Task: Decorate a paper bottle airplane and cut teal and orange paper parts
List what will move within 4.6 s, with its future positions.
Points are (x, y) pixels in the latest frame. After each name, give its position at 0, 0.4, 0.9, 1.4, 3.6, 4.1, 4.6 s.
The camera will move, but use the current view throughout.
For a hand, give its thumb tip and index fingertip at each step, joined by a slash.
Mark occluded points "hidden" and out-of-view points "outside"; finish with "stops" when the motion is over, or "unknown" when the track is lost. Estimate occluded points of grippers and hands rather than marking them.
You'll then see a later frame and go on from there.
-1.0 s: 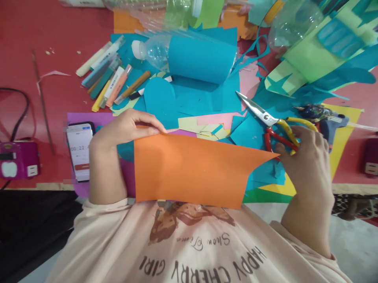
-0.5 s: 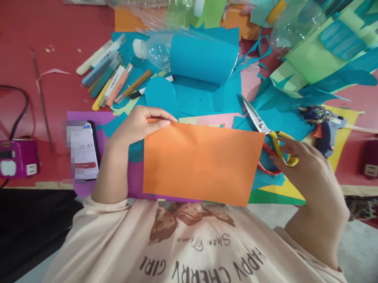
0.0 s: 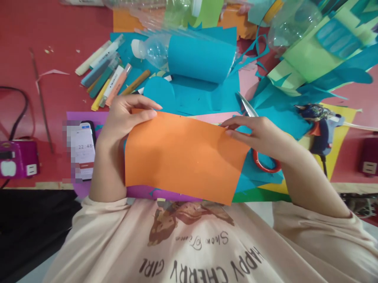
orange paper sheet: (184, 157) (207, 145) (206, 154) (211, 162) (213, 165) stops
left hand: (161, 110)/(157, 109) (166, 112)/(166, 101) (185, 120)/(188, 113) (212, 108)/(212, 125) unknown
right hand: (225, 133)/(220, 132) (251, 124)/(252, 128) (215, 110)/(218, 112) (200, 114)/(206, 119) (212, 127)/(212, 134) (212, 128)/(213, 135) (213, 130)/(216, 135)

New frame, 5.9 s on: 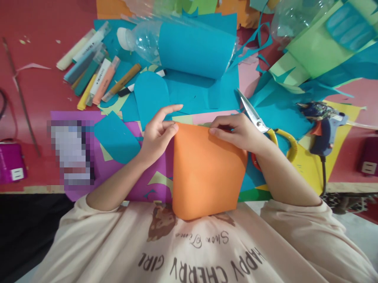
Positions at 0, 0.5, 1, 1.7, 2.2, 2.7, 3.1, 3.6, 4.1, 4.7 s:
orange paper sheet: (207, 171) (207, 171) (208, 171) (208, 167) (208, 162) (205, 155) (204, 151) (204, 147) (207, 145) (205, 137)
left hand: (180, 126)/(184, 109) (178, 125)/(184, 108) (182, 121)/(184, 108) (186, 126)/(186, 108) (185, 125)/(183, 103) (185, 125)/(181, 101) (183, 123)/(178, 100) (181, 122)/(174, 97) (179, 124)/(183, 122) (178, 123)/(182, 122)
right hand: (209, 130)/(212, 138) (208, 131)/(212, 139) (209, 131)/(213, 139) (213, 123)/(215, 131) (215, 119)/(218, 127) (214, 114)/(220, 124) (217, 109)/(223, 120) (220, 105)/(226, 116) (224, 101)/(230, 113) (226, 98)/(232, 110)

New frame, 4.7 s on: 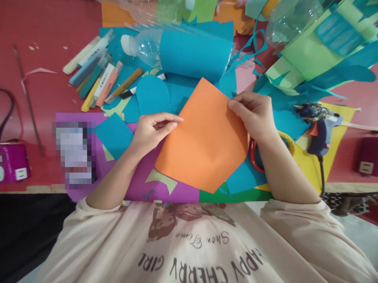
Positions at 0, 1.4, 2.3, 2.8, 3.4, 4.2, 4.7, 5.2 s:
orange paper sheet: (204, 138) (209, 129) (209, 123) (208, 119) (206, 122) (214, 74) (207, 81) (201, 88)
left hand: (178, 124)/(182, 123) (170, 124)/(170, 100) (166, 124)/(161, 126) (166, 119)/(155, 125) (163, 121)/(155, 125) (166, 107)/(159, 98) unknown
right hand: (224, 99)/(230, 111) (236, 96)/(237, 102) (238, 91)/(242, 100) (242, 88)/(244, 98) (241, 92)/(241, 99) (240, 95)/(234, 92) unknown

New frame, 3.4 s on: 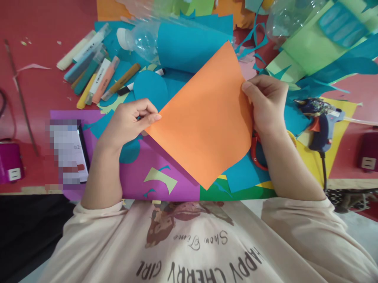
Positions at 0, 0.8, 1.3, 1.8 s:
orange paper sheet: (206, 118) (214, 67) (207, 75) (200, 83)
left hand: (161, 117)/(153, 122) (164, 103)/(157, 95) unknown
right hand: (241, 87)/(242, 94) (241, 89)/(234, 87) unknown

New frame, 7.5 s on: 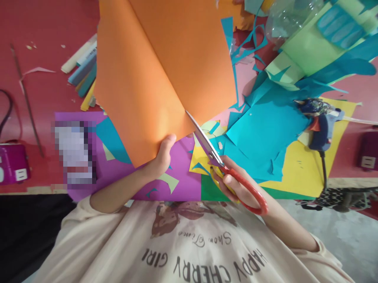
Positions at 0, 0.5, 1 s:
orange paper sheet: hidden (166, 78) (176, 79)

